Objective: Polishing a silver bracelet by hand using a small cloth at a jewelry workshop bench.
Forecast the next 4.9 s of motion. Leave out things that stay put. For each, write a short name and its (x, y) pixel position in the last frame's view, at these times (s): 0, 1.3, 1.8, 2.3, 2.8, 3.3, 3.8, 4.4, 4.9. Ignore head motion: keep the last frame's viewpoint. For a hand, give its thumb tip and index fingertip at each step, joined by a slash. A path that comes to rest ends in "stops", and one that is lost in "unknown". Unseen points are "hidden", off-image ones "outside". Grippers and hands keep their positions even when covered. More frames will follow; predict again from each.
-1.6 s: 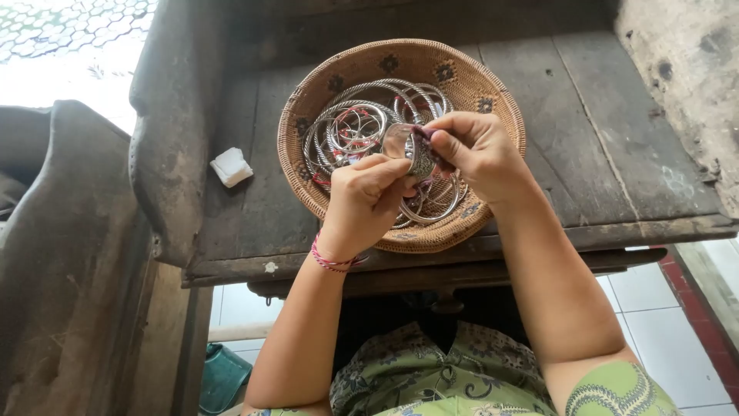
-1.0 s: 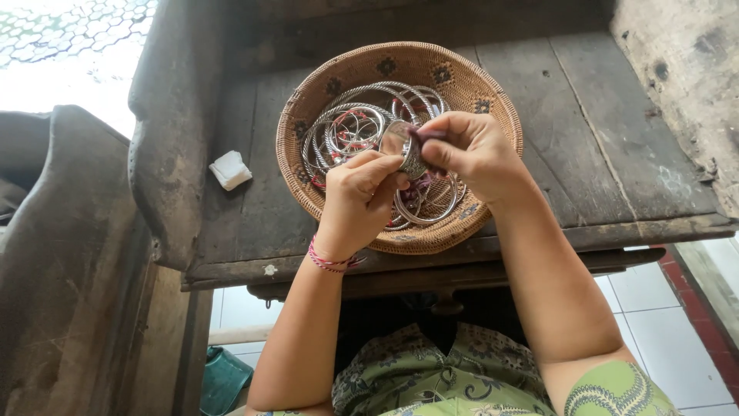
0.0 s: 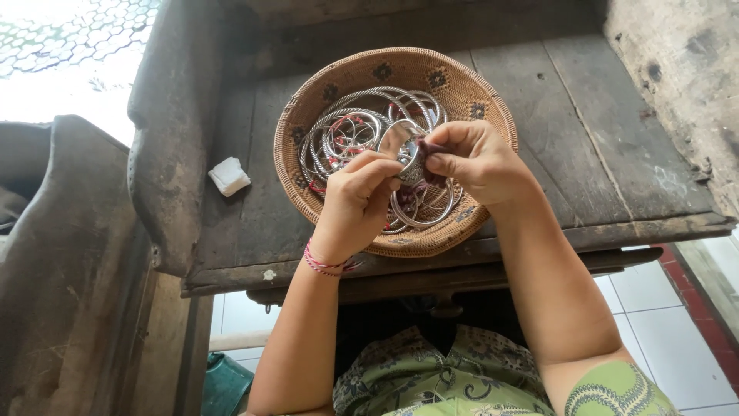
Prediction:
wide engraved silver cuff bracelet: (404, 153) (399, 157) (397, 162) (396, 160) (396, 163) (394, 163) (395, 166) (395, 177) (402, 172)
small purple polishing cloth: (431, 159) (420, 174) (419, 171) (417, 174) (419, 172) (417, 175) (416, 167) (411, 175) (412, 183)
right hand: (419, 158)/(421, 154) (409, 180)/(416, 169) (410, 177)/(411, 162) (405, 184)/(407, 165) (411, 180)/(411, 164) (412, 182)/(412, 170) (409, 175)/(407, 160) (399, 196)/(394, 167) (411, 191)/(413, 179)

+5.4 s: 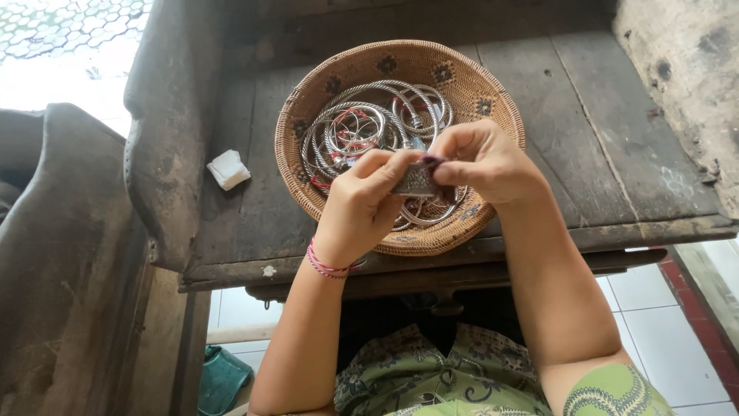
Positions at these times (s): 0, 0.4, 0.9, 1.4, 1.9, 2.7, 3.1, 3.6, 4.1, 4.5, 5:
wide engraved silver cuff bracelet: (413, 178) (408, 176) (393, 170) (397, 169) (411, 164) (395, 165) (398, 166) (394, 170) (390, 172) (398, 176) (399, 172)
small purple polishing cloth: (439, 174) (435, 174) (414, 178) (414, 171) (439, 158) (418, 169) (417, 170) (415, 166) (407, 173) (424, 181) (420, 175)
left hand: (402, 187)/(420, 151) (377, 183)/(395, 133) (364, 182)/(380, 136) (370, 182)/(382, 135) (393, 172)/(408, 156) (404, 173)/(412, 169) (407, 179)/(414, 177) (397, 177)/(405, 171) (390, 173)/(402, 166) (385, 175)/(397, 171) (400, 178)/(407, 176)
right hand: (429, 176)/(434, 172) (430, 173)/(426, 170) (410, 183)/(412, 184) (412, 181)/(414, 179) (431, 159)/(427, 151) (412, 169)/(409, 160) (415, 170)/(415, 164) (413, 168)/(408, 164) (409, 180)/(402, 158) (417, 180)/(406, 160) (411, 177)/(409, 173)

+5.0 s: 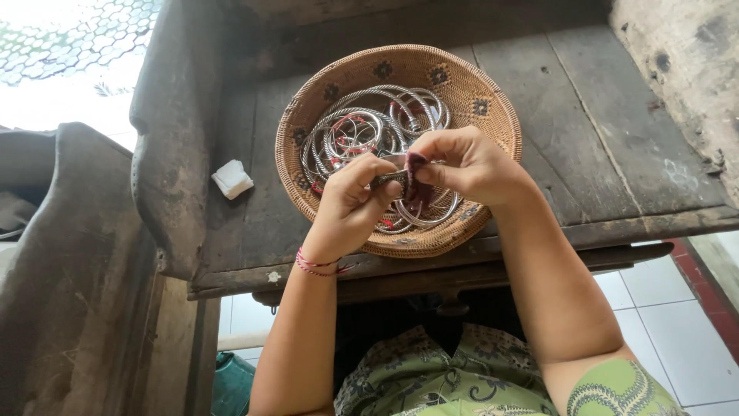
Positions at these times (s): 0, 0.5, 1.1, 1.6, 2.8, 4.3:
small purple polishing cloth: (416, 176) (416, 174) (416, 175) (426, 147) (411, 181) (409, 171)
left hand: (395, 180)/(402, 177) (399, 177)/(404, 174) (400, 181)/(404, 179) (392, 177)/(398, 176) (402, 183)/(406, 184) (376, 171)/(386, 168)
right hand: (407, 178)/(404, 174) (408, 175)/(402, 168) (408, 179)/(401, 165) (428, 139)/(432, 131) (408, 182)/(405, 173) (411, 169)/(396, 152)

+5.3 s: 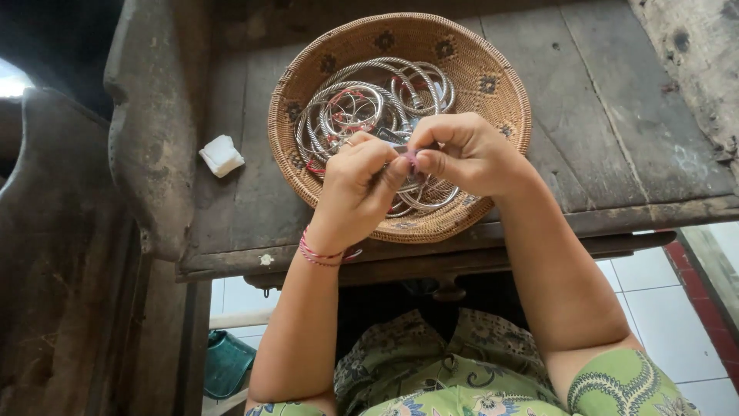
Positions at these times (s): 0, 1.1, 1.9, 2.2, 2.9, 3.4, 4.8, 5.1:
wide engraved silver cuff bracelet: (398, 156) (397, 163) (400, 166) (394, 173) (406, 167) (425, 129) (409, 145) (407, 138)
small purple polishing cloth: (415, 161) (415, 164) (417, 165) (421, 159) (414, 157) (436, 132) (420, 142) (421, 127)
left hand: (404, 159)/(398, 179) (399, 161)/(390, 184) (402, 163)/(396, 186) (375, 153)/(380, 181) (392, 148)/(396, 179) (417, 91)/(406, 138) (399, 102)/(391, 156) (387, 93)/(393, 145)
right hand: (413, 158)/(408, 162) (412, 168)/(411, 164) (414, 169)/(415, 168) (414, 165)/(404, 163) (415, 166)/(414, 167) (438, 129)/(426, 131) (410, 150)/(413, 143) (421, 127)/(418, 139)

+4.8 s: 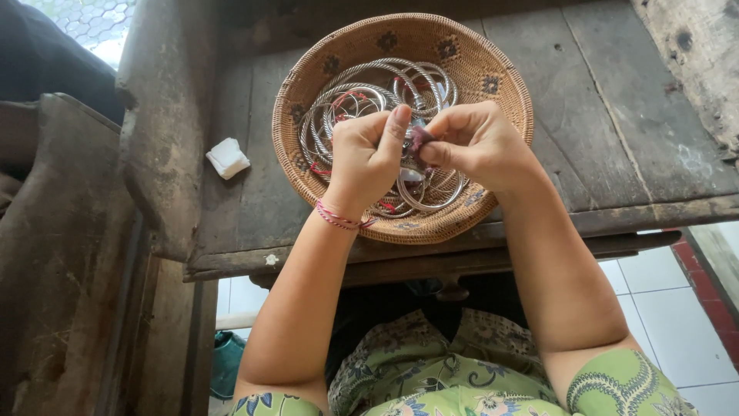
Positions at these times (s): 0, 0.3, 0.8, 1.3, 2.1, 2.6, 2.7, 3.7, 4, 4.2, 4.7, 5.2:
small purple polishing cloth: (421, 144) (422, 130) (421, 149) (413, 139) (421, 142) (423, 147) (424, 148) (418, 151) (424, 146) (418, 152) (419, 154) (415, 140)
left hand: (400, 106)/(392, 159) (389, 97)/(395, 148) (404, 111)/(403, 156) (377, 98)/(380, 151) (391, 102)/(387, 155) (390, 107)/(388, 156) (392, 107)/(390, 156) (405, 109)/(400, 161) (387, 105)/(380, 157) (404, 109)/(391, 162) (411, 114)/(406, 163) (383, 101)/(388, 150)
right hand: (412, 153)/(414, 146) (422, 130)/(419, 142) (417, 162)/(414, 152) (418, 138)/(408, 148) (418, 144)/(417, 144) (421, 149)/(416, 140) (420, 146)/(415, 143) (415, 158)/(414, 154) (420, 150)/(415, 146) (418, 161)/(419, 155) (411, 164)/(412, 155) (407, 150)/(404, 140)

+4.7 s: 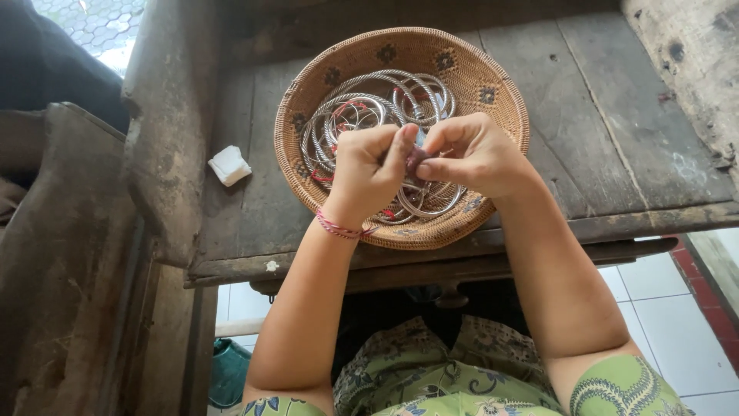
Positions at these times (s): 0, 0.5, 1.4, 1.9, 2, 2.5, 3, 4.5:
wide engraved silver cuff bracelet: (409, 165) (400, 151) (404, 160) (404, 163) (414, 170) (402, 157) (403, 163) (399, 156)
small purple polishing cloth: (418, 162) (414, 148) (418, 143) (421, 148) (420, 155) (419, 154) (421, 147) (425, 151)
left hand: (410, 122)/(405, 171) (383, 110)/(388, 157) (387, 116)/(388, 166) (386, 117)/(381, 168) (413, 125)/(403, 168) (380, 112)/(377, 164) (385, 117)/(379, 167) (380, 104)/(383, 151)
right hand: (411, 171)/(412, 162) (407, 158)/(403, 148) (415, 152)/(412, 146) (420, 154)/(415, 159) (414, 165)/(413, 162) (417, 155)/(408, 153) (421, 153)/(419, 155) (418, 156)/(417, 158)

